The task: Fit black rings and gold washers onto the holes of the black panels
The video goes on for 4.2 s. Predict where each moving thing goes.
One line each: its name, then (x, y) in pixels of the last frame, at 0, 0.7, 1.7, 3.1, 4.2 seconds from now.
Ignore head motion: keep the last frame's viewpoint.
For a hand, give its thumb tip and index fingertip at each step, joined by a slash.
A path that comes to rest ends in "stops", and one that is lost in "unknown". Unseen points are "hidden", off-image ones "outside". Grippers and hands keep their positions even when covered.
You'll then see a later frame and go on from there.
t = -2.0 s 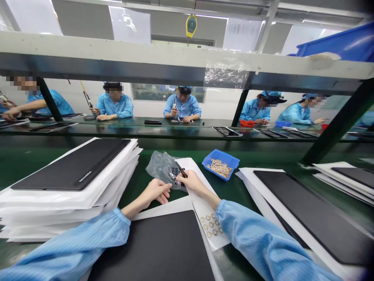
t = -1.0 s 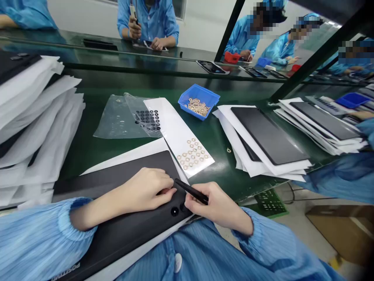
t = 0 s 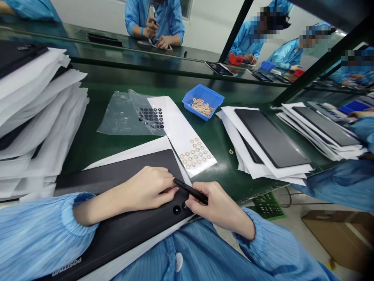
black tweezers: (191, 191) (221, 205) (221, 202) (238, 191) (155, 115)
left hand: (174, 188)/(167, 195) (166, 202)/(187, 208) (167, 201)/(185, 207) (167, 200)/(181, 208) (166, 195)/(177, 196)
right hand: (190, 202)/(197, 207) (204, 210)/(205, 204) (201, 206)/(204, 205) (215, 186)/(218, 186) (144, 121)/(149, 124)

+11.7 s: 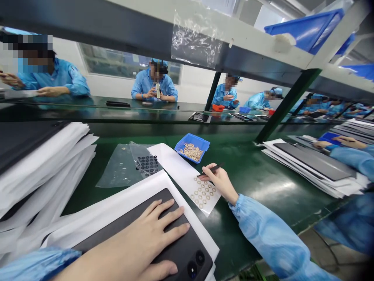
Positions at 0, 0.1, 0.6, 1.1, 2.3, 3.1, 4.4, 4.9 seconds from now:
black tweezers: (209, 171) (210, 170) (212, 168) (213, 169) (234, 237) (243, 246) (217, 143) (175, 140)
left hand: (171, 267)/(191, 229) (172, 269)/(192, 229) (173, 266)/(191, 229) (174, 263)/(191, 229) (175, 277)/(206, 277) (175, 278)/(203, 259) outside/(203, 261) (173, 252)/(181, 242)
right hand: (202, 167)/(205, 171) (203, 166)/(205, 171) (203, 166)/(206, 172) (208, 164)/(210, 172) (223, 229)/(223, 242) (229, 240)/(226, 249) (209, 146)/(209, 148) (175, 143)/(174, 148)

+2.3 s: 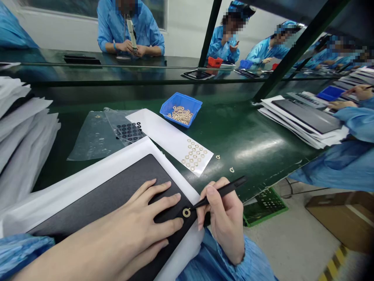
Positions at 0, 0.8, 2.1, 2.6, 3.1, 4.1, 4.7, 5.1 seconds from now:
black tweezers: (219, 193) (227, 201) (206, 92) (155, 97) (120, 126) (123, 121) (113, 127) (114, 127)
clear sheet of black rings: (127, 130) (127, 130) (127, 130) (127, 130) (114, 123) (114, 126) (115, 131) (111, 128)
left hand: (160, 231)/(189, 227) (161, 231)/(187, 213) (170, 247)/(186, 216) (152, 215)/(164, 204) (111, 143)/(96, 158) (105, 129)/(111, 132) (110, 132)/(115, 136) (109, 131)/(115, 134)
right hand: (209, 187)/(208, 198) (214, 196)/(210, 205) (196, 97)/(196, 101) (155, 102)/(155, 109) (121, 137)/(125, 138) (118, 130)/(120, 131) (110, 136)/(116, 136) (120, 134)/(118, 132)

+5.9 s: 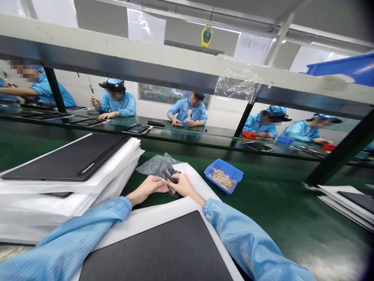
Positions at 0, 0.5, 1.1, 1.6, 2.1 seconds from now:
black tweezers: (171, 178) (180, 171) (247, 273) outside outside
clear sheet of black rings: (170, 175) (171, 177) (176, 181) stops
left hand: (168, 179)/(168, 183) (169, 182)/(168, 184) (196, 256)/(194, 242) outside outside
right hand: (167, 183)/(170, 187) (171, 177)/(176, 182) outside outside outside

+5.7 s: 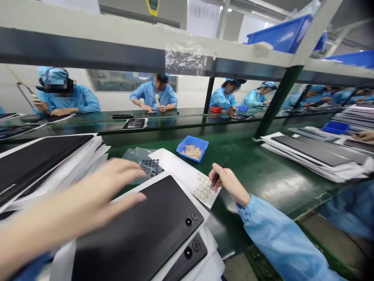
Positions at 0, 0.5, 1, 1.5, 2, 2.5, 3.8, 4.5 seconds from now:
black tweezers: (219, 173) (211, 175) (210, 176) (213, 192) (216, 197) (215, 197) (223, 202) (224, 205)
right hand: (211, 164)/(211, 181) (202, 173)/(206, 177) (201, 174)/(206, 179) (205, 186)/(207, 196) (208, 193)/(209, 204) (208, 193)/(209, 204) (214, 200)/(212, 204) (212, 206)/(211, 206)

